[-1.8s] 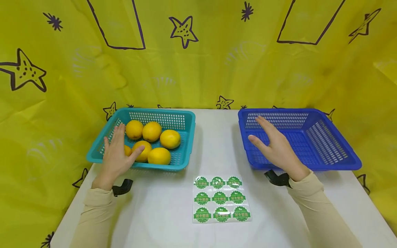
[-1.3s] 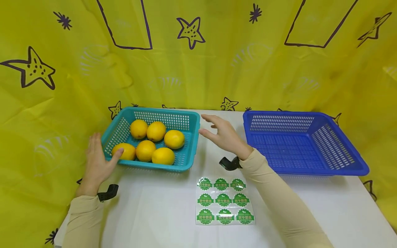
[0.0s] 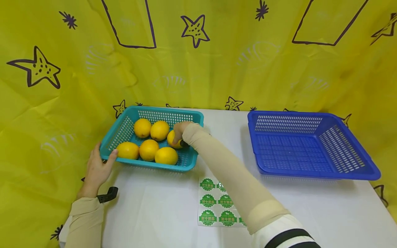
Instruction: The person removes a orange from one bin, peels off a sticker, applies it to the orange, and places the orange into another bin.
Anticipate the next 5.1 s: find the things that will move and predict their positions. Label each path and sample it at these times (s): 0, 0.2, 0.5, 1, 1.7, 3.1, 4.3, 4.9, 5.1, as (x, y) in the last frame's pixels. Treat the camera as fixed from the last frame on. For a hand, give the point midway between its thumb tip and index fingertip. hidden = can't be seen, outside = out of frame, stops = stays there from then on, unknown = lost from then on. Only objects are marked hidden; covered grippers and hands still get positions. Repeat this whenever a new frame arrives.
yellow-orange citrus fruit: (176, 139) (177, 139) (175, 139) (172, 132) (212, 140) (228, 162) stops
left hand: (109, 146) (109, 146) (108, 146) (109, 147) (109, 148) (108, 148) (101, 148) (187, 185) (205, 187)
right hand: (179, 141) (179, 143) (176, 137) (174, 131) (214, 138) (231, 158) (229, 156) (215, 184) (216, 184)

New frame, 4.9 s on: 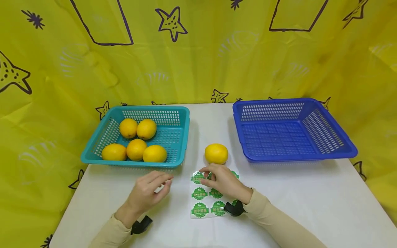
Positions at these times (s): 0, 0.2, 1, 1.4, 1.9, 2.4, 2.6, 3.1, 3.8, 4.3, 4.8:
round green sticker: (197, 178) (197, 178) (197, 178) (200, 183) (200, 186) (211, 176) (215, 170) (218, 153) stops
left hand: (174, 180) (194, 181) (198, 180) (199, 182) (196, 183) (205, 179) (210, 171) (213, 156) stops
right hand: (203, 177) (205, 177) (206, 177) (208, 181) (208, 182) (219, 172) (223, 167) (228, 158) (226, 156) stops

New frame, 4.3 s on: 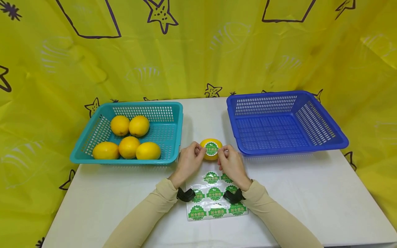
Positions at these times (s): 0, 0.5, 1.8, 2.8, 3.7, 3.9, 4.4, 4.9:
yellow-orange citrus fruit: (211, 149) (210, 149) (211, 150) (211, 150) (211, 151) (211, 151) (219, 144) (260, 106)
round green sticker: (211, 149) (210, 148) (211, 150) (212, 151) (212, 151) (211, 150) (218, 145) (259, 105)
left hand: (206, 150) (207, 150) (208, 154) (209, 145) (211, 147) (210, 147) (217, 141) (257, 102)
right hand: (221, 151) (219, 151) (219, 155) (229, 164) (354, 135) (349, 136) stops

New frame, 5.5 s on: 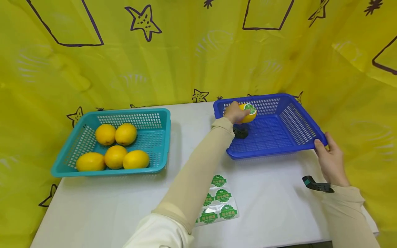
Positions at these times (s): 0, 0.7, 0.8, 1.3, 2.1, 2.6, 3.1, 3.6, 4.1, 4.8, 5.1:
yellow-orange citrus fruit: (246, 113) (238, 120) (237, 120) (234, 121) stops
yellow-orange citrus fruit: (136, 161) (136, 161) (136, 161) (136, 161) (136, 161) (136, 161) (135, 161) (135, 161) (135, 161) (133, 154) (144, 148)
round green sticker: (250, 110) (242, 116) (242, 117) (239, 117) (235, 117) stops
left hand: (248, 109) (240, 118) (240, 117) (242, 105) (162, 133) (55, 155) (54, 160) (60, 163) stops
right hand: (326, 136) (327, 136) (327, 136) (326, 135) (265, 125) (154, 152) (137, 158) (135, 162) (134, 162) (133, 151) (145, 143)

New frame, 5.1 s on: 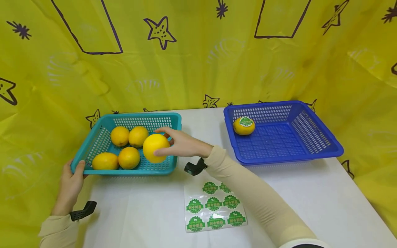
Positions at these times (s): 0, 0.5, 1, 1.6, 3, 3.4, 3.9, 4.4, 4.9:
yellow-orange citrus fruit: (156, 148) (193, 163) (209, 169) (205, 166) (211, 164) (211, 157) stops
left hand: (80, 161) (79, 161) (67, 155) (151, 178) (205, 189) stops
right hand: (157, 143) (195, 160) (214, 165) (211, 161) (221, 161) (228, 172) (223, 188) stops

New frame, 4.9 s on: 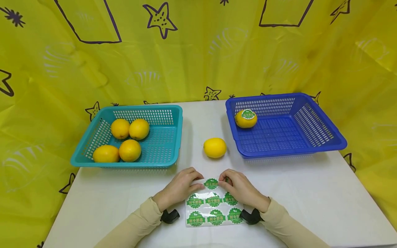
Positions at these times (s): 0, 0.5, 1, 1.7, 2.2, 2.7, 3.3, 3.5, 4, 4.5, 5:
yellow-orange citrus fruit: (215, 147) (215, 147) (215, 147) (215, 147) (214, 149) (214, 148) (213, 148) (213, 148) (213, 148) (212, 154) (214, 161)
round green sticker: (212, 184) (214, 169) (215, 155) (217, 151) (216, 149) (215, 148) (214, 149) (212, 150) (213, 150) (213, 156) (214, 163)
left hand: (207, 184) (210, 174) (210, 160) (213, 156) (214, 153) (212, 153) (211, 153) (210, 154) (209, 145) (210, 150) (211, 157)
right hand: (223, 183) (226, 171) (226, 161) (225, 156) (224, 153) (224, 154) (226, 146) (224, 147) (223, 147) (222, 153) (233, 161)

